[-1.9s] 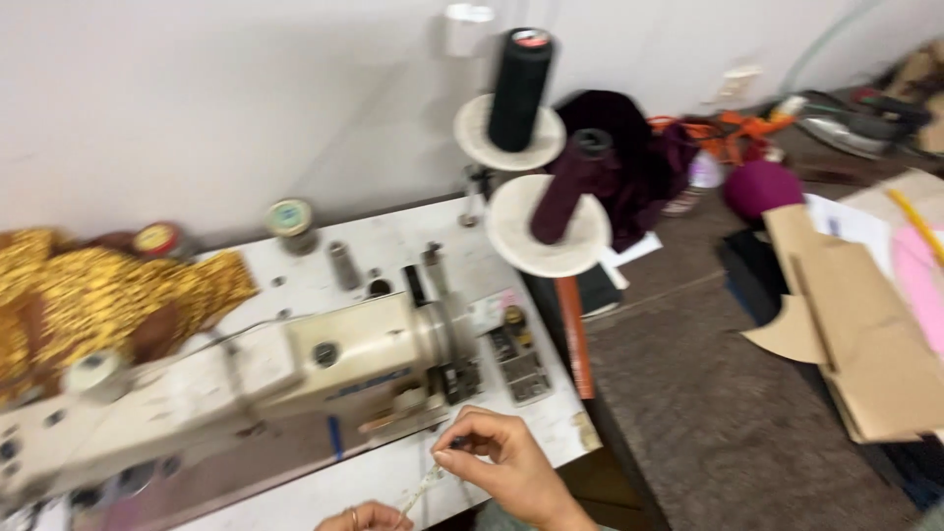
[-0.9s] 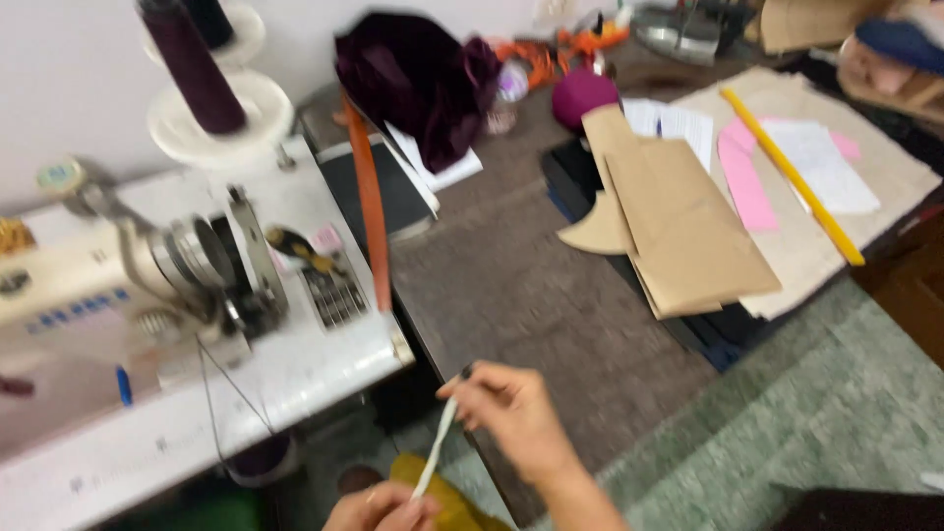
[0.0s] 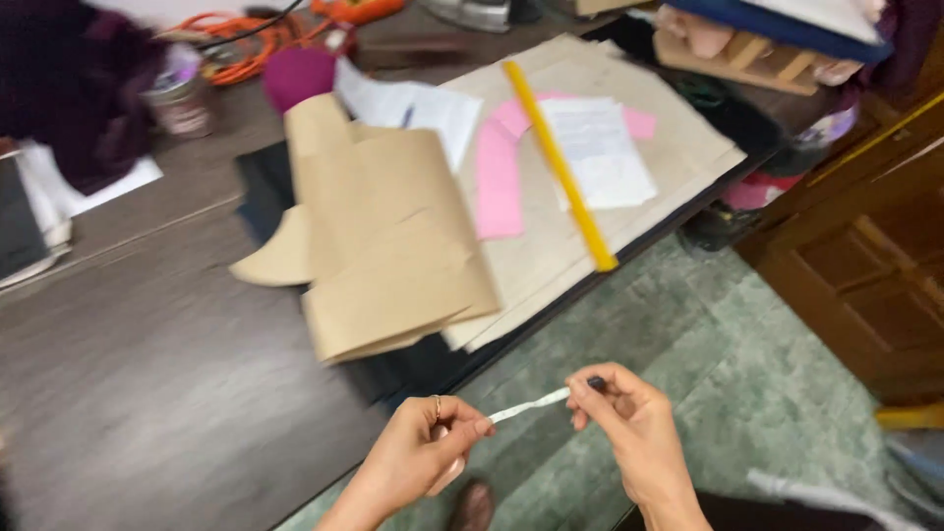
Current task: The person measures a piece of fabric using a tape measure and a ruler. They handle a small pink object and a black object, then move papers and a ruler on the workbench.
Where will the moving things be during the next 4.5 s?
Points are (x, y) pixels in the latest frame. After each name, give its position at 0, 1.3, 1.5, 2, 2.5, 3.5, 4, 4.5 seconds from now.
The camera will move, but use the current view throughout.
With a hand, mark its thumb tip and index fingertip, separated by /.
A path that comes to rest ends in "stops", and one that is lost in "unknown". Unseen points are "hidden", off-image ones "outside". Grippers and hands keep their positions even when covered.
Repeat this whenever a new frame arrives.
small white tape measure with pink case and black tip: (528, 406) (615, 120) (643, 110) (643, 136) (643, 147) stops
long yellow ruler: (559, 165) (525, 208) (534, 191) (536, 210) stops
left hand: (485, 416)/(487, 437) (613, 120)/(614, 127) (640, 113)/(645, 123) (669, 137)/(636, 140) (627, 152)/(620, 158) (621, 158)/(618, 166) stops
right hand: (575, 376)/(569, 381) (634, 135)/(616, 123) (647, 96)/(616, 102) (661, 129)/(652, 133) (663, 142)/(655, 142) (664, 140)/(659, 133) (669, 136)/(660, 139) (668, 138)/(662, 143)

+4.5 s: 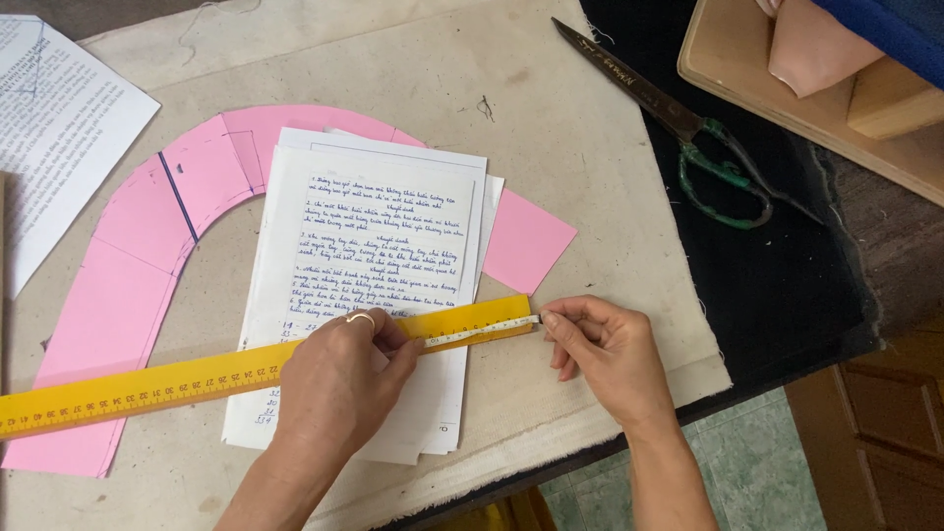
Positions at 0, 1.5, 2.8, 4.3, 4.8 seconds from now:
small white tape measure with pink case and black tip: (476, 332) (465, 334) (466, 340) (464, 337) (446, 341)
left hand: (411, 345)/(396, 363) (389, 351)/(377, 368) (386, 354)/(376, 372) (387, 352)/(376, 372) (344, 363)/(334, 380)

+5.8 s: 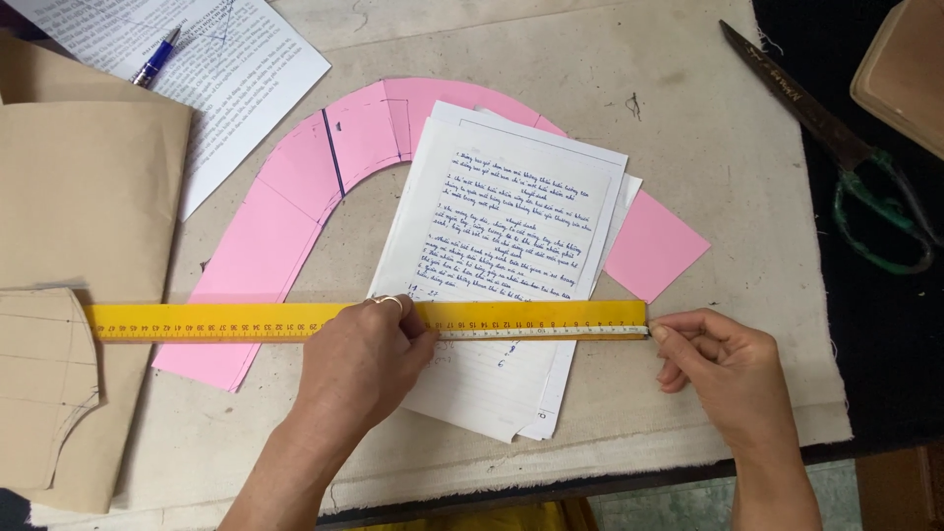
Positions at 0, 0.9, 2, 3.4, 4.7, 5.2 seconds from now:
small white tape measure with pink case and black tip: (541, 332) (499, 332) (468, 331) (451, 335) stops
left hand: (424, 331)/(410, 354) (328, 336)/(315, 342) (299, 336)/(285, 350) (284, 338)/(269, 350) stops

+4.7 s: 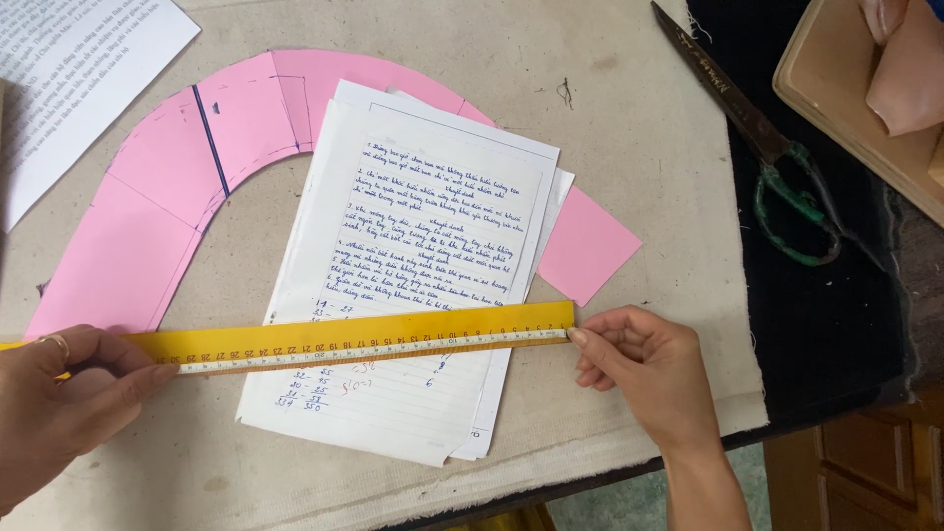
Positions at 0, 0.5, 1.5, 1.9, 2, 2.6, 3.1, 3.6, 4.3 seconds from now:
small white tape measure with pink case and black tip: (373, 351) (373, 348) (374, 349) (373, 350) (372, 350) (373, 349) (387, 350) (395, 347) (402, 346)
left hand: (168, 369)/(146, 389) (169, 368)/(145, 389) (159, 370)/(138, 389) (160, 368)/(138, 388) (160, 369)/(139, 388) (157, 367)/(138, 388) (156, 379)/(133, 392) (145, 380)/(124, 398) (125, 383)/(111, 403)
right hand: (573, 338)/(575, 342) (575, 332)/(577, 338) (575, 334)/(576, 339) (573, 333)/(575, 338) (575, 333)/(576, 338) (571, 332)/(574, 337) (573, 333)/(581, 335) (577, 329)/(583, 337) (580, 326)/(588, 325)

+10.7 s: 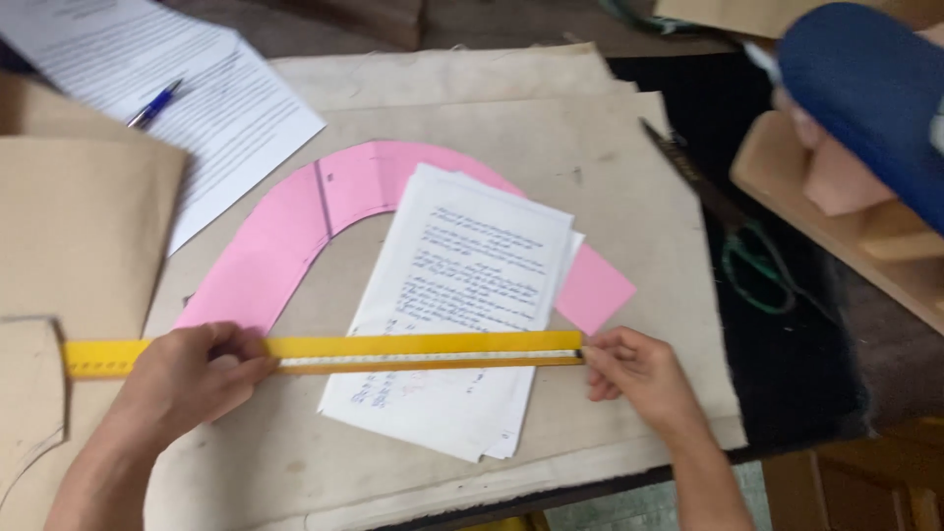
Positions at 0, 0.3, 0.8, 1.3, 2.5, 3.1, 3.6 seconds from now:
small white tape measure with pink case and black tip: (428, 357) (423, 356) (471, 374) (439, 406) (438, 409) (433, 410) (429, 413)
left hand: (265, 367)/(260, 373) (258, 369)/(253, 378) (413, 360)/(403, 354) (468, 419)/(474, 401) (443, 432)/(436, 429) (447, 430)/(448, 439) (453, 426)/(456, 452)
right hand: (587, 355)/(589, 355) (576, 370)/(578, 347) (532, 431)/(544, 415) (477, 423)/(480, 387) (476, 418)/(471, 400) (473, 422)/(474, 415) (468, 420)/(447, 402)

